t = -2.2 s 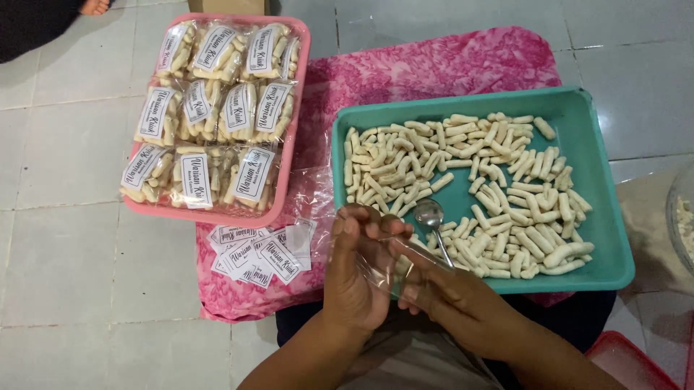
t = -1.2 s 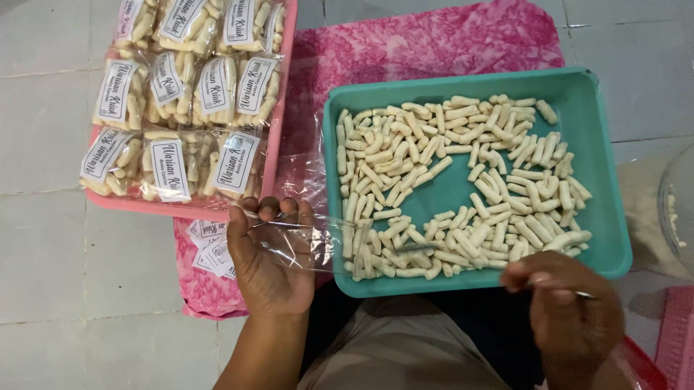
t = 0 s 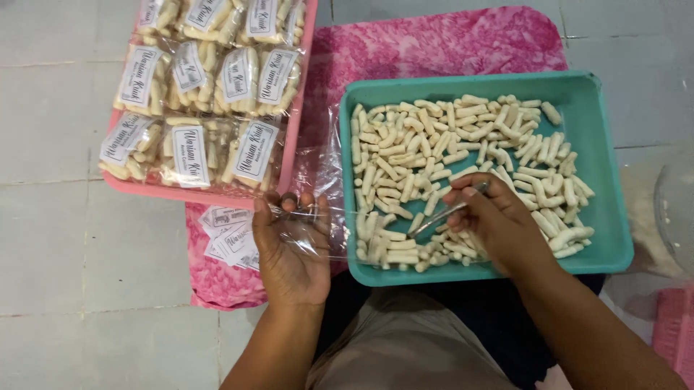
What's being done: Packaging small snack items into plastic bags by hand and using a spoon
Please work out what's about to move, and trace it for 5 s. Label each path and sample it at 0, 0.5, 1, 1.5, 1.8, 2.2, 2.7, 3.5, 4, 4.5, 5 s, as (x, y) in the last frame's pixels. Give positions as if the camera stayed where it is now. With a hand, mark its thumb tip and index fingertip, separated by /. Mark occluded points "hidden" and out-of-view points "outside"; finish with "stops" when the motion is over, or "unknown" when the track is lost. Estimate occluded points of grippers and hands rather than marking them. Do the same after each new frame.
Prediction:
clear plastic bag: (320, 233) (322, 210) (364, 197) (363, 194) (357, 200) (355, 200) (359, 192) (366, 193) (365, 193) (370, 190) (378, 188)
metal spoon: (434, 219) (495, 188) (508, 192) (519, 192) (463, 201) (448, 214) (549, 181) (475, 185) (450, 208) (547, 182) (529, 195)
portion of pale snack sticks: hidden (440, 212) (426, 200) (361, 193) (327, 195) (325, 195) (330, 190) (352, 188) (350, 189) (357, 187) (372, 188)
left hand: (253, 204)/(270, 198) (251, 181)/(268, 178) (303, 164)/(323, 167) (296, 166)/(313, 170) (282, 167)/(304, 166) (285, 164)/(305, 164) (295, 167)/(309, 167) (299, 168)/(316, 165) (296, 164)/(316, 160) (303, 166)/(322, 167) (310, 164)/(330, 162)
right hand: (469, 189)/(455, 185) (559, 163)/(549, 152) (579, 184)/(577, 168) (608, 192)/(601, 189) (503, 192)/(486, 185) (491, 186)/(475, 181) (638, 175)/(637, 157) (514, 192)/(503, 180) (491, 182)/(478, 176) (639, 166)/(635, 151) (655, 259)/(653, 246)

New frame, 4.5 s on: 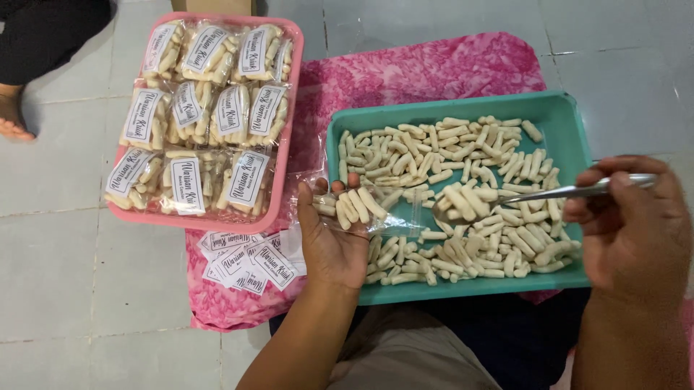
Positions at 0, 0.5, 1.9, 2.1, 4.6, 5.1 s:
clear plastic bag: (365, 209) (373, 206) (390, 235) (384, 228) (452, 89) (485, 93)
metal spoon: (537, 196) (514, 214) (496, 311) (531, 254) (458, 210) (458, 210)
portion of pale snack sticks: (352, 206) (368, 206) (386, 233) (381, 227) (449, 101) (482, 103)
left hand: (301, 188)/(319, 188) (308, 186)/(328, 183) (348, 190)/(374, 193) (339, 189)/(365, 192) unknown
right hand: (623, 178)/(618, 164) (640, 270)/(637, 257) (563, 346)/(577, 341) (577, 306)/(586, 299) (501, 71)/(479, 61) (538, 66)/(518, 59)

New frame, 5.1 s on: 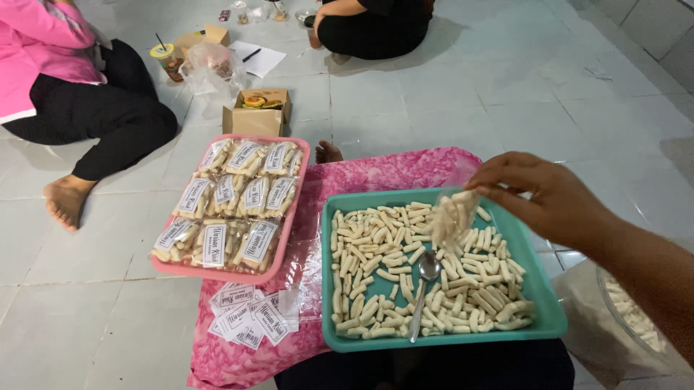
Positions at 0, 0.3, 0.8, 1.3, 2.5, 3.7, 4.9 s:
clear plastic bag: (454, 212) (473, 223) (404, 266) (366, 300) (397, 333) (386, 344) (253, 355)
portion of pale snack sticks: (453, 219) (472, 228) (404, 273) (365, 304) (395, 336) (384, 347) (254, 357)
right hand: (488, 196)/(475, 191) (507, 192)/(498, 199) (428, 278)/(417, 269) (392, 339)/(372, 323) (397, 294)/(377, 265) (406, 360)/(378, 315) (305, 314)/(294, 307)

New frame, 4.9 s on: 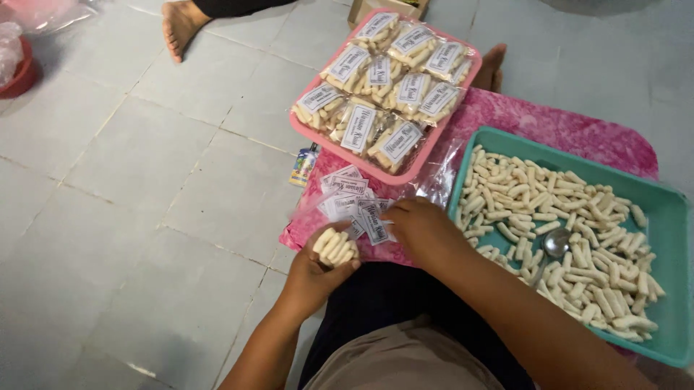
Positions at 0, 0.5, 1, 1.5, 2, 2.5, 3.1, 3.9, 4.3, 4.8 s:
clear plastic bag: (335, 246) (339, 248) (336, 246) (339, 245) (425, 268) (469, 287) (475, 302) (466, 293) (473, 293) (478, 294)
white printed paper label: (374, 222) (365, 220) (360, 214) (374, 204) (503, 241) (565, 253) (511, 290) (495, 289) (501, 294) (496, 296)
portion of pale snack sticks: (335, 248) (339, 250) (336, 248) (339, 248) (423, 278) (460, 295) (460, 307) (452, 296) stops
left hand: (360, 267)/(345, 224) (359, 269)/(357, 235) (355, 266)/(354, 232) (359, 267)/(355, 229) (430, 312)/(434, 256) (464, 319)/(471, 274) (460, 313)/(469, 288) (454, 312)/(457, 280) (459, 314)/(468, 285) (463, 325)/(470, 283)
right hand: (393, 229)/(383, 220) (382, 224)/(365, 202) (374, 230)/(367, 204) (388, 221)/(372, 187) (517, 244)/(506, 232) (578, 256)/(564, 240) (528, 287)/(513, 282) (516, 294)/(497, 286) (518, 300)/(499, 296) (517, 300)/(497, 285)

